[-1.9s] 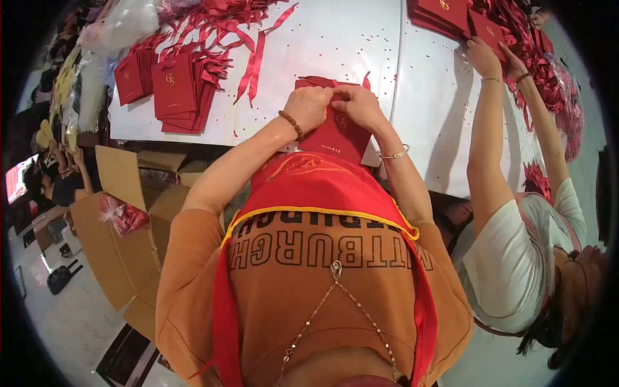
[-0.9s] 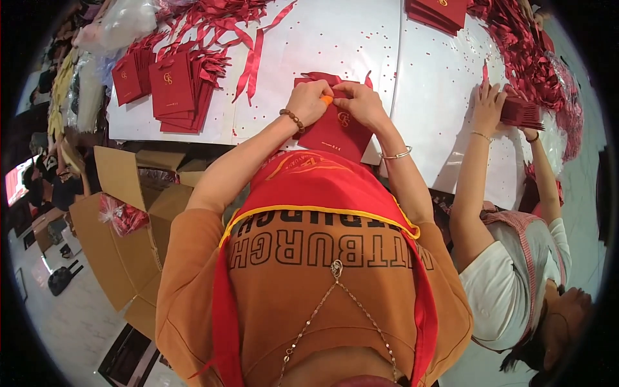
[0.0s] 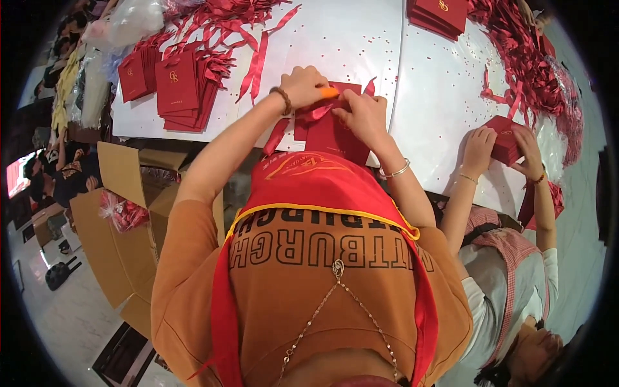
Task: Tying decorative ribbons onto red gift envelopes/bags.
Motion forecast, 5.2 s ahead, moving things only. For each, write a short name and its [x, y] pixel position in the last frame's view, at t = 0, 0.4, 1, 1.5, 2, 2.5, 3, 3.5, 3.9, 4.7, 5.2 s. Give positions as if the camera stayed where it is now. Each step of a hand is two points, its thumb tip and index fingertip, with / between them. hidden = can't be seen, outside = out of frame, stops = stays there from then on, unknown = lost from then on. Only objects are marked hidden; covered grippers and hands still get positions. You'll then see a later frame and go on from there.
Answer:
red gift bag with gold logo: [336, 131] [331, 127] [335, 117] [332, 117] [328, 123] [328, 121] [330, 123] [329, 123] [328, 122] [328, 123] [324, 120]
red satin ribbon: [295, 120] [293, 118] [317, 98] [282, 85] [329, 83] [346, 85] [346, 88] [344, 88] [327, 132] [329, 131] [314, 103]
left hand: [332, 91]/[323, 88] [327, 102]/[323, 100] [318, 111]/[311, 74] [239, 98]/[249, 80] [320, 94]/[321, 91] [339, 97]/[340, 95] [340, 108]/[339, 103] [338, 105]/[339, 98] [345, 110]/[348, 101] [342, 105]/[344, 100] [348, 107]/[344, 102]
right hand: [338, 114]/[343, 104] [330, 112]/[333, 103] [335, 93]/[341, 87] [337, 95]/[342, 85] [336, 109]/[338, 96] [351, 111]/[356, 104] [352, 110]/[355, 100] [351, 111]/[351, 100] [352, 115]/[351, 103] stops

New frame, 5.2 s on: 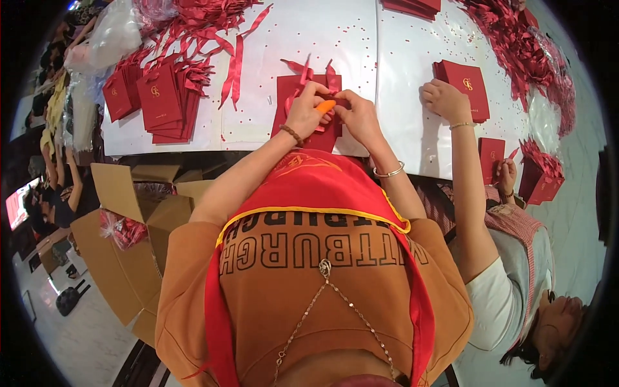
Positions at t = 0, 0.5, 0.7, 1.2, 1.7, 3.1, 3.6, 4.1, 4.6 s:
red gift bag with gold logo: [308, 116] [305, 114] [304, 114] [302, 114] [301, 114] [301, 114] [299, 112] [165, 99] [166, 95]
red satin ribbon: [295, 101] [294, 127] [289, 127] [293, 125] [293, 117] [300, 87] [299, 79] [155, 77] [159, 74]
left hand: [330, 100]/[325, 95] [316, 97]/[307, 103] [318, 99]/[309, 102] [291, 62]/[287, 71] [304, 73]/[316, 58] [300, 43]/[301, 50] [289, 87]/[276, 74] [140, 86]/[132, 80] [150, 83]/[148, 81]
right hand: [336, 107]/[337, 97] [328, 109]/[322, 99] [326, 109]/[320, 99] [325, 111]/[322, 102] [323, 111]/[320, 100] [318, 114]/[330, 75] [312, 88]/[317, 82] [304, 90]/[305, 82] [339, 91]/[343, 86]

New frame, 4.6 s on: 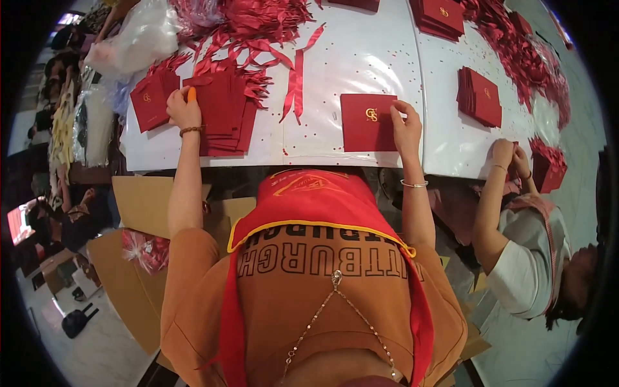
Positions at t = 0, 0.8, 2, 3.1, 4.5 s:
red gift bag with gold logo: [369, 122] [368, 123] [369, 135] stops
red satin ribbon: [297, 70] [308, 77] [296, 126] [345, 108] [360, 111]
left hand: [191, 90]/[188, 88] [308, 80]/[313, 77] [352, 113]/[350, 111] [354, 113]/[343, 108] [356, 150]/[375, 142]
right hand: [394, 107]/[395, 103] [411, 119]/[410, 114] [360, 118]/[360, 111] [358, 118]/[356, 109] [360, 112]/[359, 102]

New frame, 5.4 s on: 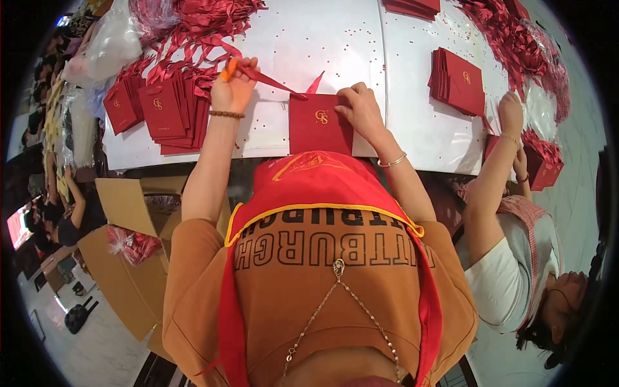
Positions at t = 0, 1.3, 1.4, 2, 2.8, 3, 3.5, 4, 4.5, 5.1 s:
red satin ribbon: [271, 82] [296, 105] [296, 105] [294, 110] [305, 129] [306, 131] [309, 132] [313, 136] [335, 74] [333, 86]
left hand: [231, 63]/[239, 59] [341, 104]/[339, 101] [339, 103]/[338, 101] [339, 102]/[340, 99] [338, 101]/[333, 94] [336, 100]/[328, 102] [335, 97]/[331, 100] [328, 83]/[326, 89] [306, 45]/[313, 47] [244, 89]/[248, 78]
right hand: [340, 109]/[340, 94] [348, 112]/[349, 104] [348, 112]/[349, 105] [348, 107]/[349, 101] [349, 114]/[348, 105] [346, 114]/[343, 106] [342, 112]/[343, 105] [337, 116]/[339, 109] [346, 122]/[350, 112] [383, 74]/[381, 69]

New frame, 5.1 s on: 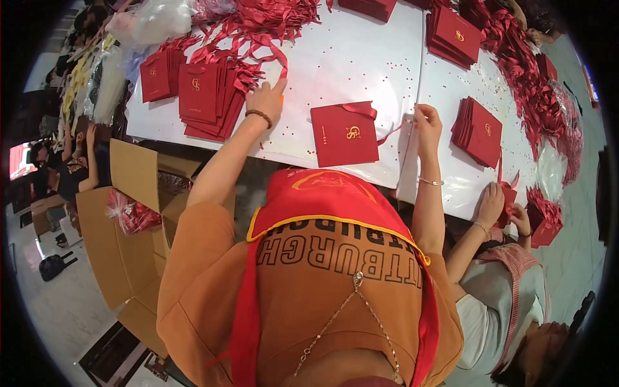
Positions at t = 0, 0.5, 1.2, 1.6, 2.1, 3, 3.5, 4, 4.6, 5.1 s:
red gift bag with gold logo: [344, 134] [340, 131] [348, 137] [343, 138] [340, 140] [341, 143] [335, 146] [337, 142] [339, 142] [343, 141]
red satin ribbon: [364, 111] [352, 98] [342, 104] [332, 96] [331, 97] [330, 96] [349, 101] [347, 102] [357, 97] [361, 101]
red satin ribbon: [282, 62] [291, 77] [300, 82] [277, 82] [292, 85] [301, 96] [304, 129] [297, 114] [340, 88] [343, 96]
left hand: [280, 94]/[286, 84] [314, 110]/[318, 97] [315, 132]/[322, 124] [309, 128]/[310, 122] [324, 115]/[325, 110] [339, 112]/[335, 109] [324, 114]/[317, 113] [321, 75]/[309, 74] [351, 113]/[353, 111] [358, 130]/[358, 126]
right hand: [412, 110]/[410, 105] [356, 126]/[367, 106] [354, 113]/[356, 108] [345, 107]/[351, 109] [339, 119]/[341, 115] [341, 122]/[339, 113] [333, 128]/[339, 120] [338, 128]/[340, 114] [357, 134]/[366, 118] [364, 135]/[370, 123]

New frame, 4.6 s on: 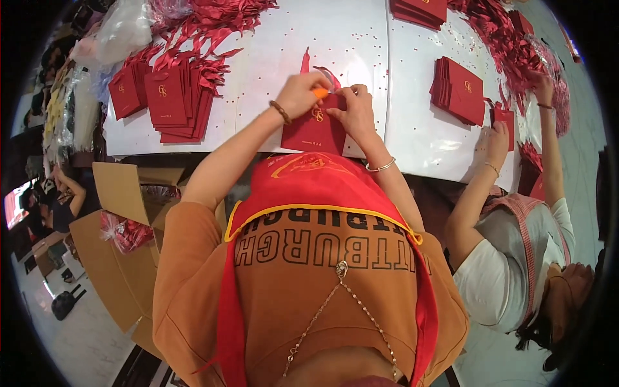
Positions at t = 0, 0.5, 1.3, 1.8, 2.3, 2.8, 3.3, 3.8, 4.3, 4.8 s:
left hand: [322, 90]/[324, 87] [333, 106]/[332, 102] [327, 103]/[328, 99] [333, 103]/[332, 103] [334, 103]/[334, 100] [333, 105]/[336, 95] [329, 104]/[336, 96] [330, 106]/[336, 98] [331, 103]/[332, 99] [333, 100]/[334, 97]

